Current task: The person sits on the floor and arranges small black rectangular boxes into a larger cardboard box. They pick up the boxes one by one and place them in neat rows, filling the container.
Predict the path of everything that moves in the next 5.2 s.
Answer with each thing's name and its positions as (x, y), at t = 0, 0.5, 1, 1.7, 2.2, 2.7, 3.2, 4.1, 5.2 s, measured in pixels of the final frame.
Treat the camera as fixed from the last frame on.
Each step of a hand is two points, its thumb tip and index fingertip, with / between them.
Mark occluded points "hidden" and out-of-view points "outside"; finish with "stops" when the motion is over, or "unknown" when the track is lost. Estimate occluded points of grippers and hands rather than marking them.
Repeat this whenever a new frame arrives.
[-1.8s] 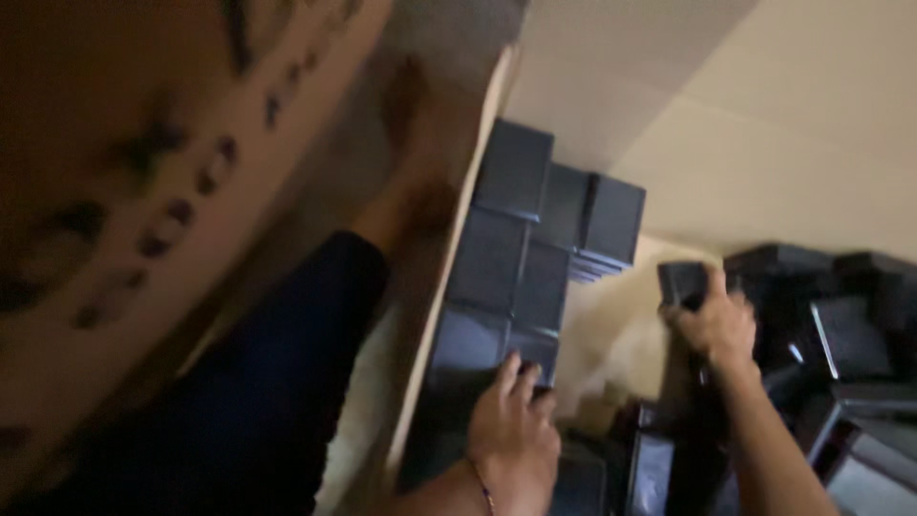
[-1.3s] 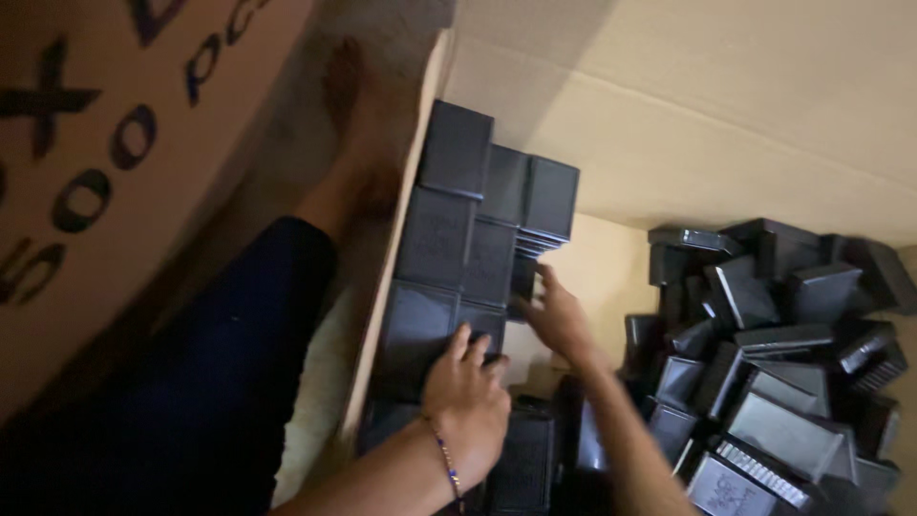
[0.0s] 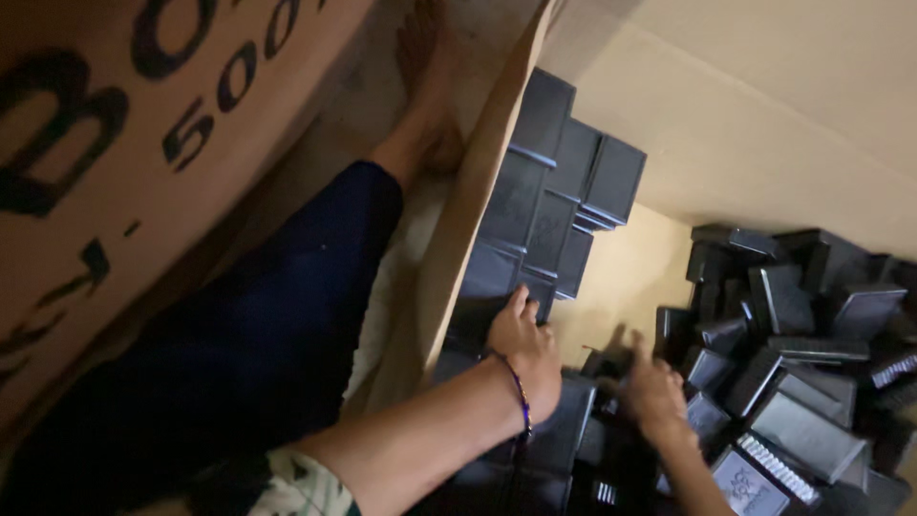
small black box: (616, 373) (621, 283) (582, 256) (582, 256) hidden hidden hidden hidden hidden
small black box: hidden hidden (603, 381) (605, 341) (583, 254) (583, 254) (583, 254) (583, 254) hidden
small black box: hidden hidden hidden hidden (607, 369) (612, 369) (567, 314) stops
left hand: (544, 376)/(540, 352) (552, 374)/(547, 350) (547, 374)/(544, 352) (548, 374)/(547, 349) (553, 370)/(552, 341) (555, 365)/(552, 334) (551, 364)/(549, 338) (554, 365)/(549, 346) (562, 371)/(552, 348)
right hand: (600, 383)/(639, 328) (591, 299)/(625, 286) (589, 402)/(582, 368) (631, 341)/(631, 319) (599, 375)/(618, 330) (604, 396)/(609, 366) (576, 326)/(580, 321) (592, 350)/(591, 330) (600, 260)/(629, 241)

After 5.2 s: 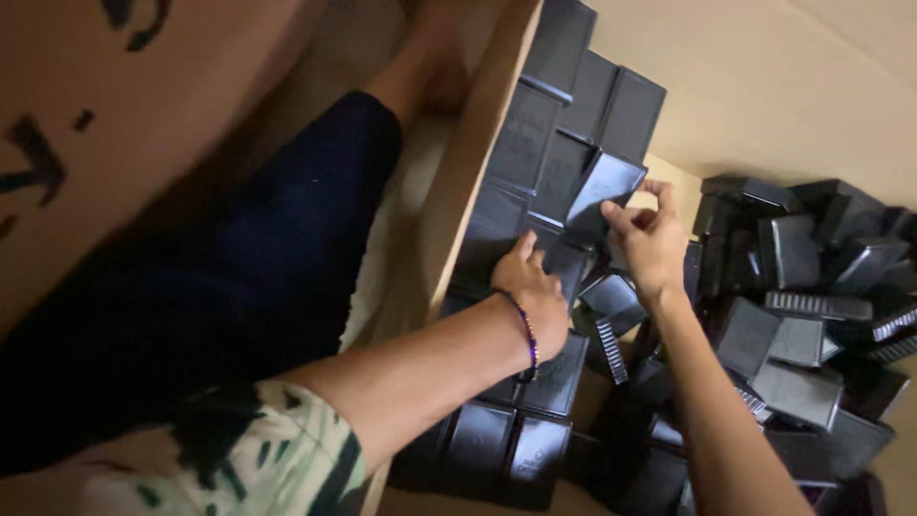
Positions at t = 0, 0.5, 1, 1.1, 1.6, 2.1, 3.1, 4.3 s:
small black box: (613, 302) (609, 297) (581, 268) (577, 278) stops
small black box: hidden hidden hidden hidden (675, 220) (625, 126) hidden hidden
left hand: (561, 325)/(551, 304) (559, 321)/(555, 302) (555, 317)/(551, 295) (556, 318)/(553, 294) (541, 338)/(539, 318) (542, 341)/(542, 320) (558, 318)/(553, 301) (541, 336)/(537, 318)
right hand: (605, 214)/(635, 195) (598, 326)/(627, 305) (580, 283)/(594, 290) (600, 279)/(613, 263) (686, 197)/(722, 197) (680, 106)/(688, 115) (612, 75)/(650, 79) (668, 202)/(718, 210)

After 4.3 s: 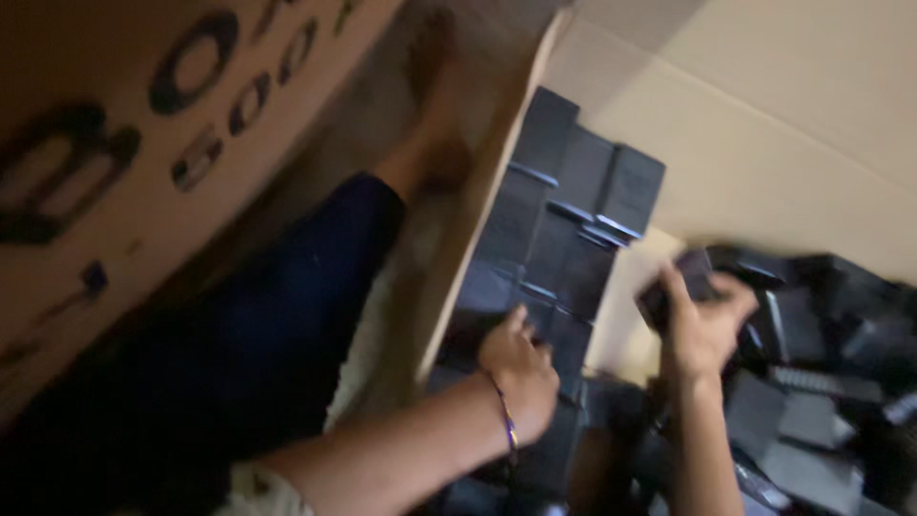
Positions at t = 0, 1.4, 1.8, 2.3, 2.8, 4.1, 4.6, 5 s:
small black box: (676, 291) (636, 190) stops
small black box: hidden (681, 359) (674, 346) (664, 348) (637, 351) (628, 265) (631, 255) (631, 255)
small black box: hidden hidden hidden hidden hidden hidden (690, 345) (700, 293)
left hand: (540, 404)/(537, 384) (582, 343)/(574, 342) (554, 380)/(552, 377) (544, 373)/(544, 372) (547, 381)/(550, 371) (549, 396)/(553, 376) (545, 388)/(548, 378) (558, 390)/(556, 379)
right hand: (665, 269)/(716, 278) (592, 347)/(610, 320) (657, 372)/(674, 325) (636, 362)/(668, 317) (625, 363)/(656, 303) (636, 251)/(628, 252) (677, 362)/(678, 325) (724, 384)/(722, 350)

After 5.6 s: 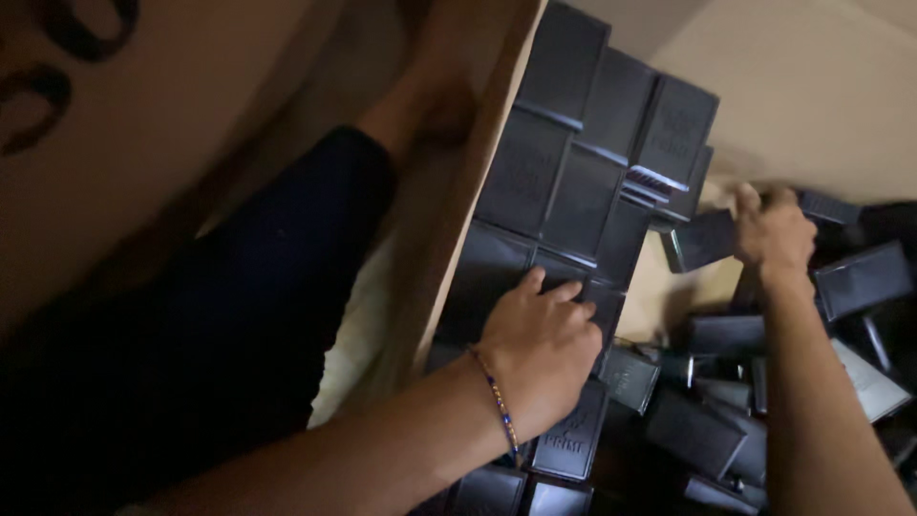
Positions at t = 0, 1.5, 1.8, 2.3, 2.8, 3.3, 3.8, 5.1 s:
small black box: (702, 239) (703, 176) (703, 176) (703, 176) (703, 176) (703, 176) (703, 176) hidden
small black box: hidden hidden (697, 322) (731, 281) (650, 258) hidden hidden hidden
small black box: hidden hidden hidden hidden (657, 361) (677, 254) (662, 252) (662, 252)
small black box: hidden hidden hidden hidden hidden (697, 396) (699, 386) (714, 164)
left hand: (570, 363)/(573, 350) (590, 352)/(583, 348) (589, 353)/(582, 349) (587, 356)/(579, 348) (593, 345)/(583, 342) (606, 338)/(599, 337) (608, 334)/(601, 332) (602, 337)/(597, 335)
right hand: (721, 196)/(746, 203) (643, 254)/(655, 256) (688, 331)/(704, 267) (707, 307)/(718, 297) (670, 358)/(661, 334) (697, 266)/(711, 263) (710, 382)/(745, 366) (736, 171)/(750, 200)

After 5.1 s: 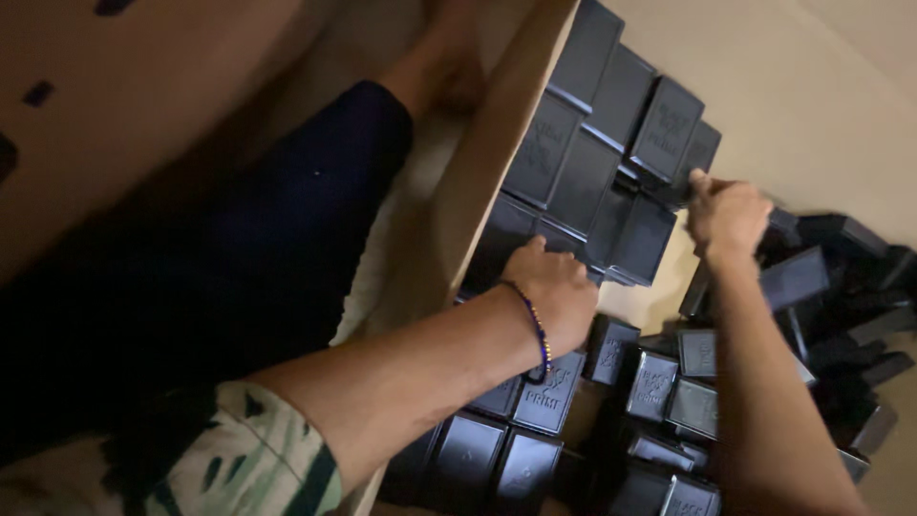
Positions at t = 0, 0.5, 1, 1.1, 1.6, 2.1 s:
small black box: (612, 350) (620, 333) (635, 229) stops
left hand: (577, 314)/(571, 313) (584, 308)/(580, 305) (585, 312)/(578, 308) (586, 313)/(578, 311) (579, 311)/(574, 307) (584, 281)/(583, 268)
right hand: (701, 179)/(709, 207) (614, 347)/(660, 323) (666, 235)/(688, 236) (651, 306)/(662, 278) (582, 328)/(605, 317) (656, 249)/(665, 243)

